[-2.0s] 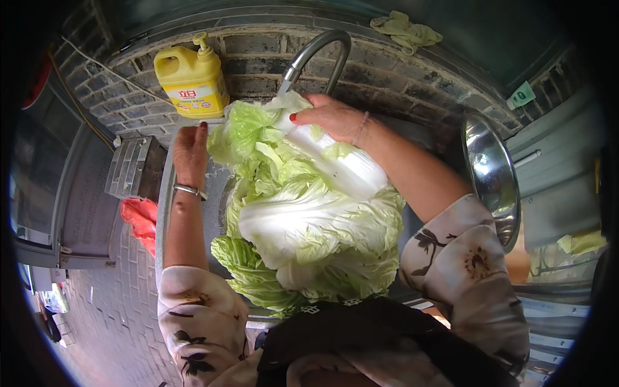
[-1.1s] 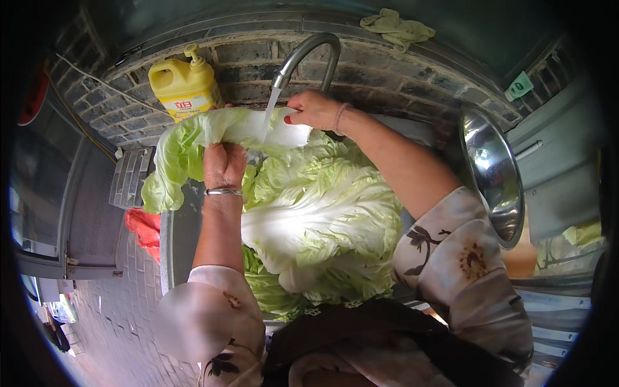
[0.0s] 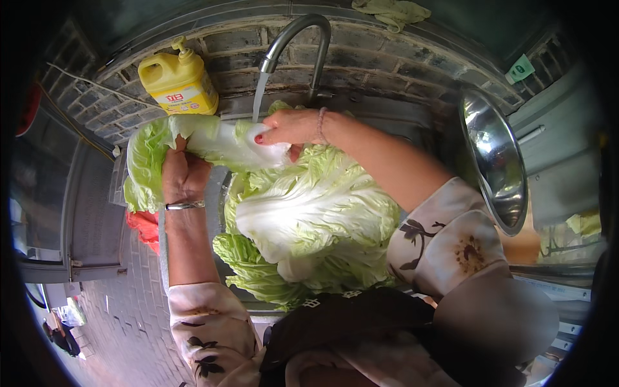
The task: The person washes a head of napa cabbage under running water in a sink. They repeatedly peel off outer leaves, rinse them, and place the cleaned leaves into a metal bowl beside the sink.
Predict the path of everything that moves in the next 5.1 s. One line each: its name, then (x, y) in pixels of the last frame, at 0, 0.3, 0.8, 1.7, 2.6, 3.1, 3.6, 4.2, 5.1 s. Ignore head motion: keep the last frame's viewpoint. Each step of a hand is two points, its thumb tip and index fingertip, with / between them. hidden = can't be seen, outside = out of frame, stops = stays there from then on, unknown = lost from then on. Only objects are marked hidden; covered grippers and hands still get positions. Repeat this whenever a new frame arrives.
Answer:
napa cabbage leaf: (208, 141) (227, 145) (229, 135) (290, 128) (289, 117) (260, 119) (326, 101) (495, 127) (475, 144)
napa cabbage leaf: (309, 208) (309, 208) (309, 208) (309, 208) (309, 208) (309, 208) (309, 208) (321, 198) (310, 155)
left hand: (184, 131)/(193, 120) (208, 130)/(215, 121) (210, 117)/(217, 109) (232, 134)/(233, 123) (215, 114)/(222, 109) (212, 112)/(216, 111) (226, 151)/(229, 149) (254, 239)/(242, 190) (246, 147)/(235, 111)
right hand: (257, 144)/(263, 144) (241, 140)/(255, 138) (223, 122)/(238, 120) (280, 115)/(292, 112) (300, 83)/(301, 86) (278, 97)/(282, 99) (351, 71)/(346, 75) (498, 141)/(500, 136) (303, 156)/(297, 125)

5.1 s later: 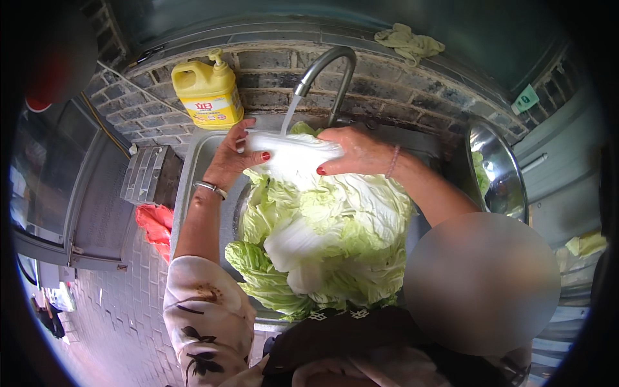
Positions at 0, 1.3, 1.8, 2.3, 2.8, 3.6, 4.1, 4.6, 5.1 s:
napa cabbage leaf: (329, 174) (327, 158) (332, 165) (316, 149) (254, 146) (334, 167) (330, 175) (326, 174) (304, 185)
left hand: (268, 161)/(260, 126) (292, 137)/(288, 132) (249, 139)/(260, 135) (259, 137)/(274, 131) (198, 152)/(211, 138) (290, 181)/(278, 144) (279, 134)/(281, 132) (262, 143)/(271, 143) (228, 159)/(243, 151)
right hand: (322, 174)/(318, 145) (326, 158)/(325, 132) (342, 164)/(334, 147) (321, 142)/(318, 115) (297, 149)/(290, 131) (330, 139)/(315, 142) (345, 167)/(329, 153) (348, 148)/(333, 164) (322, 154)/(316, 165)

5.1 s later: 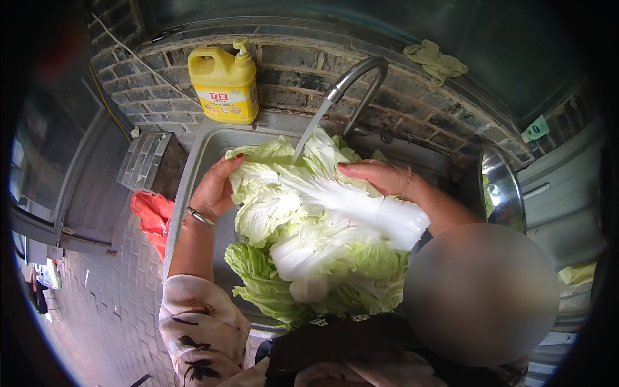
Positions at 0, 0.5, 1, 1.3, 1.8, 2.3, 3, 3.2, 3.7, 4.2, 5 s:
napa cabbage leaf: (319, 193) (324, 173) (282, 134) (291, 132) (307, 147) (273, 174) (510, 139) (512, 176) (503, 191) (492, 210) (492, 210)
napa cabbage leaf: (324, 250) (324, 250) (324, 250) (324, 250) (324, 250) (324, 250) (324, 250) (324, 250) (388, 222) (361, 221) (338, 184)
left hand: (242, 157)/(257, 150) (234, 135)/(237, 132) (280, 155)/(290, 158) (321, 173)/(315, 152) (284, 169)/(300, 180) (217, 168)/(247, 149) (292, 199)/(291, 184) (288, 234)/(282, 209) (296, 265)/(294, 230) (289, 216)/(280, 171) (271, 134)/(279, 138)
right hand: (342, 164)/(332, 174) (329, 167)/(321, 160) (285, 130)/(285, 113) (291, 125)/(280, 117) (304, 135)/(295, 127) (336, 169)/(308, 162) (523, 143)/(515, 111) (515, 189)/(515, 164) (470, 200)/(470, 184) (336, 212)/(328, 190) (335, 169)/(336, 154)

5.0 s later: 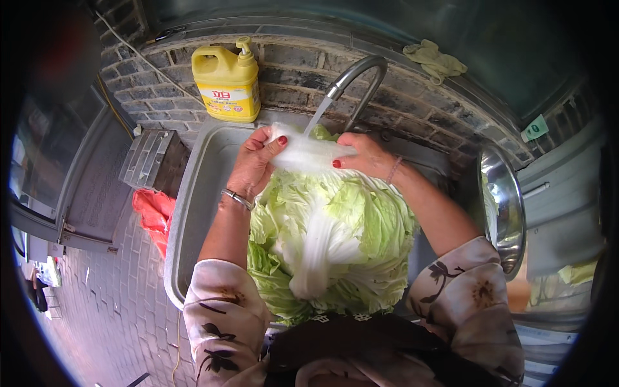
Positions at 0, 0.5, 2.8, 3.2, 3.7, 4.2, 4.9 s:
napa cabbage leaf: (339, 179) (338, 179) (313, 166) (356, 189) (361, 196) (353, 201) (351, 196)
left hand: (273, 131)/(282, 135) (281, 143)/(289, 138) (336, 217)/(356, 184) (297, 164)/(290, 130) (294, 145)/(293, 145) (312, 143)/(314, 131) (300, 154)/(308, 141)
right hand: (336, 166)/(337, 151) (320, 161)/(321, 143) (333, 139)/(301, 147) (381, 166)/(348, 162) (391, 181)/(354, 175) (388, 181)/(363, 188) (387, 190)/(371, 185)

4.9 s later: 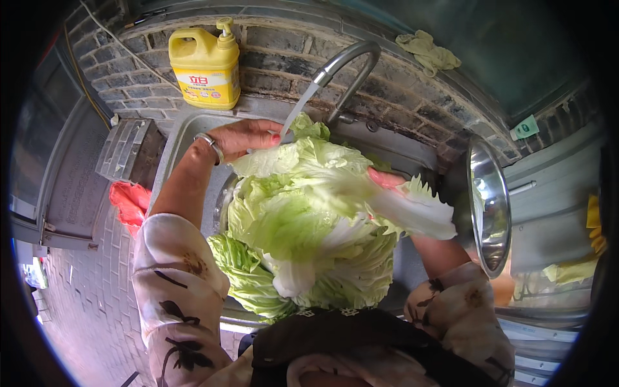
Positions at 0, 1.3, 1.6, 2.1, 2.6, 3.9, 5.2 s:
napa cabbage leaf: (334, 189) (294, 156) (288, 163) (306, 174) (304, 153) (282, 126) (498, 176)
left hand: (280, 145)/(289, 131) (206, 124)/(213, 122) (192, 125)/(201, 123) (201, 120)/(211, 116) (210, 122)/(213, 123) (310, 173)/(326, 183) (260, 200)/(259, 178)
right hand: (373, 185)/(355, 178) (301, 137)/(298, 149) (292, 154)/(284, 148) (329, 145)/(314, 125) (307, 140)/(301, 140) (291, 114)/(277, 115) (503, 205)/(497, 188)

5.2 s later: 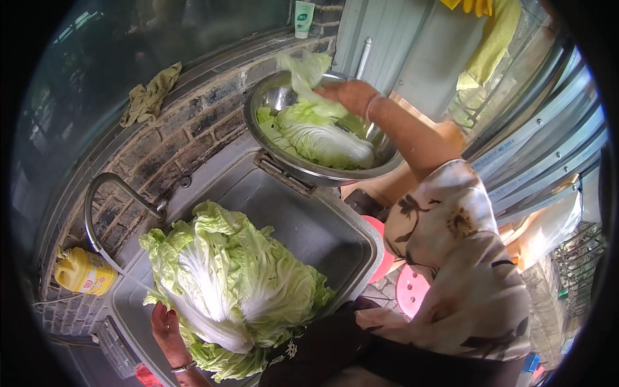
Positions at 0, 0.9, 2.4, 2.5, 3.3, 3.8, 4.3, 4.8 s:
napa cabbage leaf: (311, 82) (287, 141) stops
napa cabbage leaf: (201, 285) (198, 296) (156, 247) (156, 247) (155, 241) (149, 267) (152, 250) (169, 233)
left hand: (172, 314)/(160, 301) (225, 327)/(185, 317) (135, 291)/(130, 284) (129, 291)/(124, 281) (122, 290)/(125, 280) (114, 307)/(119, 295) (112, 295)/(113, 289) (125, 272)/(128, 267)
right hand: (341, 97)/(320, 93) (191, 281)/(174, 283) (158, 247)/(140, 233) (162, 242)/(147, 224) (168, 240)/(155, 220) (152, 275)/(127, 264) (132, 259)/(133, 252) (140, 248)/(155, 240)

